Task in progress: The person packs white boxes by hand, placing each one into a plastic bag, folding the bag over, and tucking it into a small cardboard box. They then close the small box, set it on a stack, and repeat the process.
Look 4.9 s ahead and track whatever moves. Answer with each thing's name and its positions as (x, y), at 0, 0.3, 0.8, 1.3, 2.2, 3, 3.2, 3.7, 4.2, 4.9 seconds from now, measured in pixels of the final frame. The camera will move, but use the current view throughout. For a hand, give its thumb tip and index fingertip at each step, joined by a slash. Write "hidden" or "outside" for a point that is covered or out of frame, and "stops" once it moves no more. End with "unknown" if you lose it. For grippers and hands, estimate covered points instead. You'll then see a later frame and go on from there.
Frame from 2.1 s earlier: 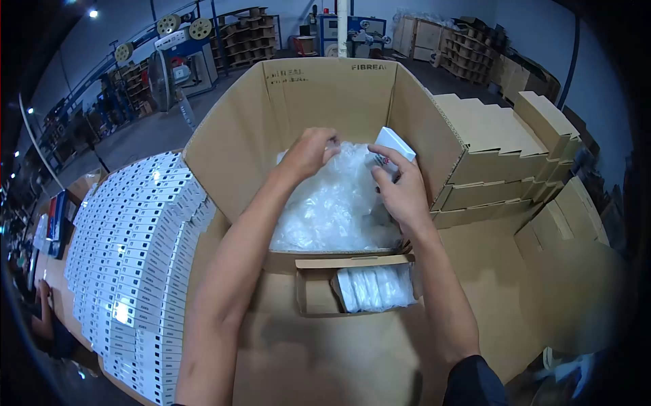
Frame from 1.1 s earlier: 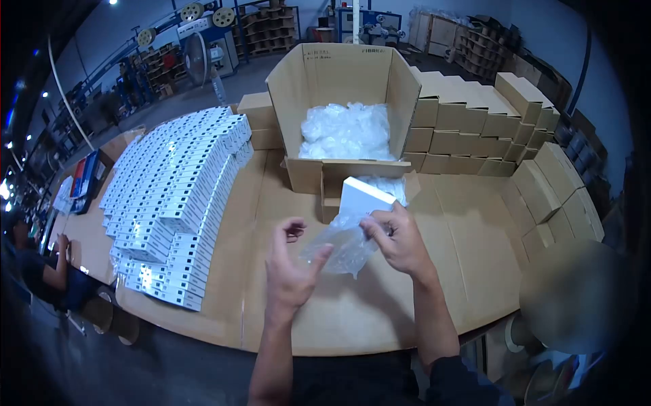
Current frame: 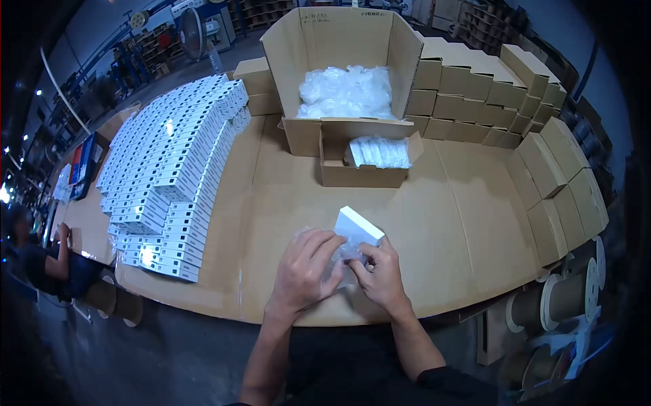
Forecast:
white box: (358, 229) (354, 245) (367, 241) (365, 238) (343, 223) (318, 239) (325, 240) (323, 258) (330, 266) (329, 257)
clear plastic bag: (346, 259) (335, 270) (329, 247) (324, 253) (330, 266) (326, 275) (328, 274) (322, 254) (328, 260) (328, 252)
left hand: (337, 260)/(337, 244) (328, 238)/(327, 234) (281, 231)/(284, 227) (324, 256)/(318, 246) (335, 269)/(322, 248) (298, 254)/(312, 249) (299, 254)/(312, 247) (290, 250)/(308, 241) (309, 256)/(306, 243) (302, 245)/(314, 246)
right hand: (347, 260)/(350, 250) (351, 266)/(354, 265) (361, 257)/(361, 261) (352, 259)/(351, 262) (355, 226)/(376, 214) (352, 232)/(352, 221) (347, 251)/(349, 245) (347, 250)/(354, 244) (349, 247)/(357, 248) (345, 269)/(338, 254)

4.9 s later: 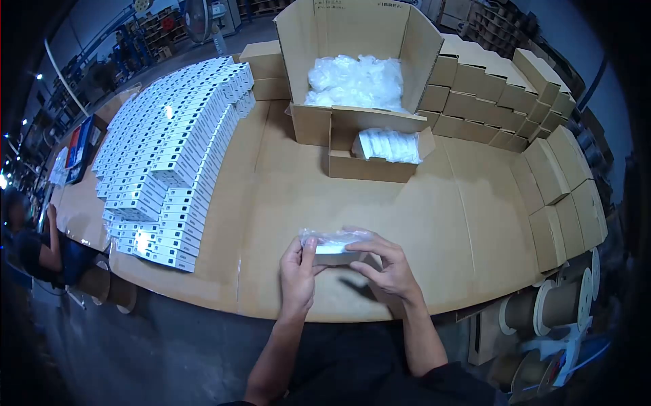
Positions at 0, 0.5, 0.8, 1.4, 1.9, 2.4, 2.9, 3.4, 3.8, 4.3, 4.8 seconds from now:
white box: (336, 252) (342, 251) (341, 247) (359, 134) (363, 137) (362, 143) stops
clear plastic bag: (335, 247) (338, 249) (340, 247) (358, 132) (363, 137) (362, 143) stops
white box: hidden hidden hidden (167, 172) (167, 172) (167, 172) (167, 172) (167, 172) (172, 185) (231, 147) (384, 64)
left hand: (308, 238)/(320, 239) (311, 242)/(297, 215) (326, 257)/(331, 241) (321, 198)/(323, 159) (326, 192)/(332, 153) (326, 192)/(331, 153) (250, 217)/(236, 181) (171, 195)/(158, 168) (163, 195)/(162, 179) (229, 179)/(218, 170) (329, 89)/(337, 82)
right hand: (353, 265)/(346, 250) (355, 258)/(353, 241) (357, 253)/(354, 232) (375, 153)/(380, 147) (361, 147)/(366, 143) (359, 154)/(363, 153) (310, 172)/(311, 137) (193, 170)/(168, 140) (192, 168)/(170, 142) (230, 145)/(218, 145) (383, 56)/(371, 62)

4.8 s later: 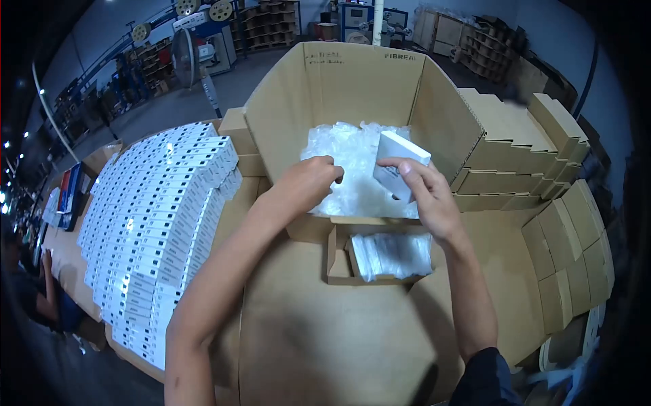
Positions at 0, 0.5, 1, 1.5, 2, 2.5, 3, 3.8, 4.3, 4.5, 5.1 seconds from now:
white box: (400, 165) (390, 151) (387, 130) (390, 131) (398, 141) (375, 331) (384, 374) (388, 371) (387, 362) (385, 359) (385, 377)
clear plastic bag: hidden (352, 144) (363, 145) (358, 137) (355, 169) (342, 368) outside (341, 386) (351, 378) (337, 383) (345, 391)
left hand: (326, 188)/(336, 178) (352, 153)/(348, 144) (355, 129)/(351, 124) (350, 119)/(342, 126) (318, 148)/(332, 162) (328, 352)/(306, 336) outside/(349, 405) (291, 371)/(281, 351) (337, 384)/(337, 375) (334, 394)/(327, 381) (349, 402)/(341, 385)
right hand: (401, 165)/(382, 167) (373, 170)/(377, 149) (380, 142)/(383, 139) (370, 134)/(375, 140) (387, 154)/(380, 165) (372, 361)/(369, 360) (371, 401)/(374, 394) (377, 396)/(380, 391) (373, 385)/(371, 379) (370, 384)/(368, 378) (398, 398)/(433, 384)

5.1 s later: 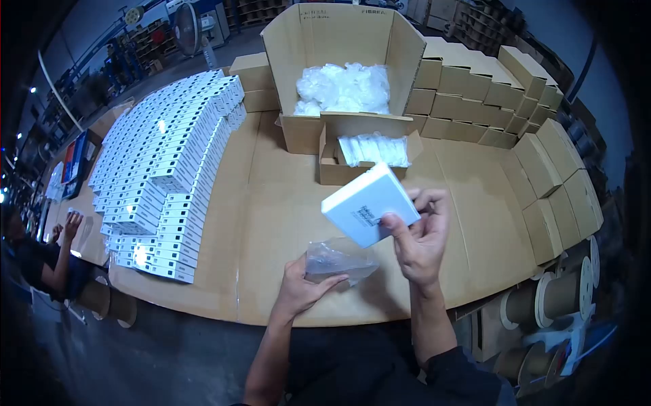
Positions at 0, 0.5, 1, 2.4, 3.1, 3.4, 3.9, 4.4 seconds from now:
white box: (370, 205) (358, 226) (340, 238) (332, 248) (330, 253) (332, 254) (324, 244) (346, 136)
clear plastic bag: (339, 263) (334, 262) (336, 275) (328, 247) (329, 248) (328, 252) (323, 245) (345, 134)
left hand: (344, 279)/(334, 255) (334, 271)/(324, 251) (319, 255)/(322, 244) (312, 248)/(320, 236) (301, 239)/(314, 240) (299, 241)/(299, 226) (319, 254)/(322, 239) (316, 200)/(322, 165)
right hand: (385, 217)/(414, 204) (368, 226)/(389, 209) (348, 227)/(355, 211) (344, 250)/(344, 233) (343, 265)/(336, 246) (343, 263)/(341, 247) (351, 253)/(348, 240) (360, 154)/(365, 152)

